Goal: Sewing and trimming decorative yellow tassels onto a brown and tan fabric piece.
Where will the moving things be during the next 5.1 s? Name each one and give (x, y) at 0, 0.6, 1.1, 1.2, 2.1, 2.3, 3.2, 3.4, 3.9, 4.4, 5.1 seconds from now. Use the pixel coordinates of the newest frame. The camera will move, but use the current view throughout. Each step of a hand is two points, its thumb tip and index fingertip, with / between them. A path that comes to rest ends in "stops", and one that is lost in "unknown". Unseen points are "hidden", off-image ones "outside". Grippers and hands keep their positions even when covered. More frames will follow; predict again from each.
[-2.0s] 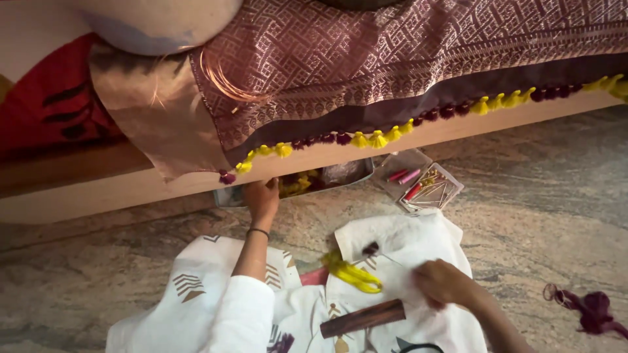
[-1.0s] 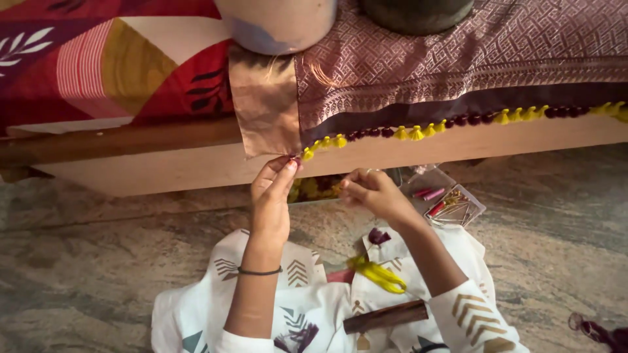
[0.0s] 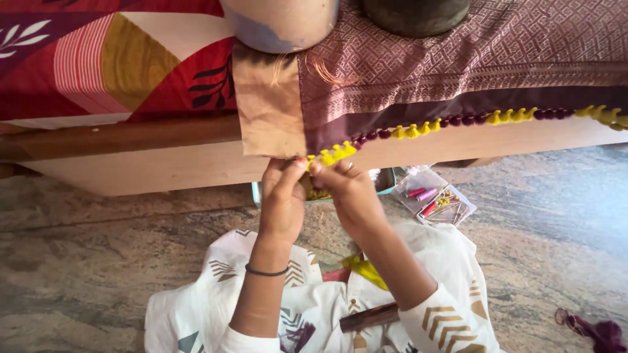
brown and tan patterned fabric with tassels: (417, 83) (424, 80) (425, 82) (423, 81) (415, 77) (417, 80) (425, 74) (424, 76) (428, 78) (426, 72) (432, 74)
left hand: (299, 163)/(300, 152) (310, 160)/(319, 152) (315, 156)/(316, 151) (317, 153)/(319, 147) (324, 157)/(323, 146) (324, 157)/(324, 150) (275, 157)/(322, 128) (266, 157)/(320, 131) (261, 156)/(311, 137) (311, 144)/(321, 141) (323, 159)/(330, 161)
right hand: (321, 169)/(319, 164) (491, 119)/(464, 124) (541, 113)/(530, 110) (540, 113)/(528, 112) (431, 130)/(428, 134) (370, 148)/(368, 143) (439, 136)/(433, 133) (485, 123)/(468, 123) (521, 108)/(511, 106) (435, 128)/(434, 133) (336, 147)/(331, 153)

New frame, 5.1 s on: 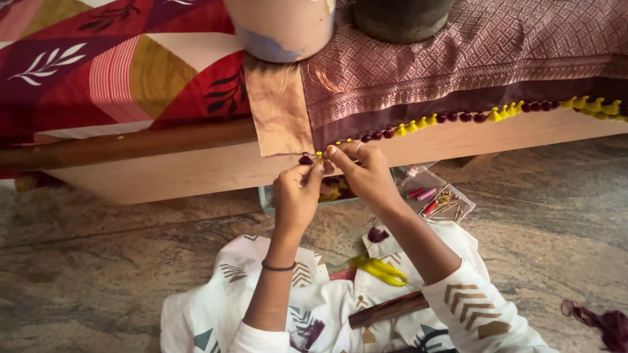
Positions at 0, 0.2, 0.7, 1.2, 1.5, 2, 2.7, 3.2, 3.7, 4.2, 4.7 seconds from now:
brown and tan patterned fabric with tassels: (422, 80) (421, 79) (427, 79) (440, 73) (446, 70) (447, 73) (444, 72) (447, 71) (454, 66) (451, 83) (403, 115)
small purple packet: hidden hidden hidden hidden hidden hidden hidden hidden hidden (379, 296) (353, 310)
left hand: (320, 164)/(327, 166) (320, 164)/(329, 170) (338, 149)/(337, 148) (351, 154)/(335, 156) (326, 167)/(322, 157) (327, 159)/(324, 153) (330, 163)/(325, 156) (337, 155)/(328, 156) (330, 153)/(340, 148) (339, 146)/(349, 142) (322, 141)/(320, 140)
right hand: (332, 152)/(327, 158) (323, 150)/(317, 163) (329, 160)/(321, 161) (337, 165)/(330, 165) (335, 164)/(328, 165) (333, 165)/(329, 161) (330, 170)/(330, 166) (359, 270)/(367, 265) unknown

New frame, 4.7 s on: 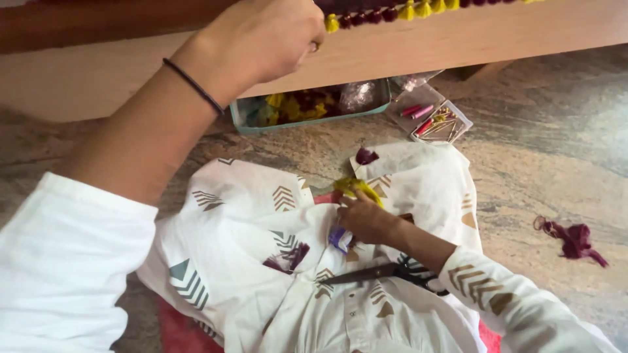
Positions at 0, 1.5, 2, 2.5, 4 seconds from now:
brown and tan patterned fabric with tassels: (412, 6) outside outside outside outside
black-handled scissors: (391, 271) hidden hidden hidden (403, 68)
small purple packet: (341, 237) outside stops
left hand: (303, 46)/(301, 46) (309, 51)/(310, 58) (321, 15)/(332, 13) (318, 0)/(331, 5) outside
right hand: (346, 236)/(339, 221) outside unknown

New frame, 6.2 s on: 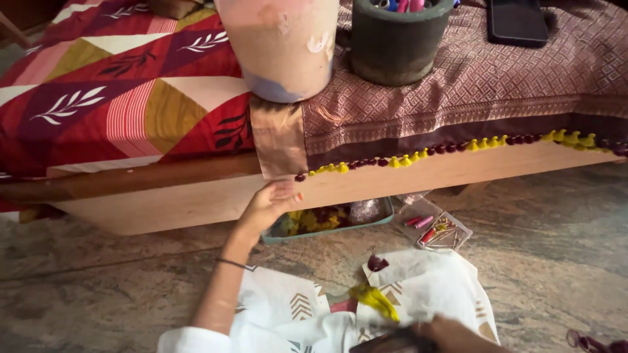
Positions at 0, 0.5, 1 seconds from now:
left hand: (296, 198)/(290, 186) (291, 183)/(298, 184) (280, 184)/(290, 181)

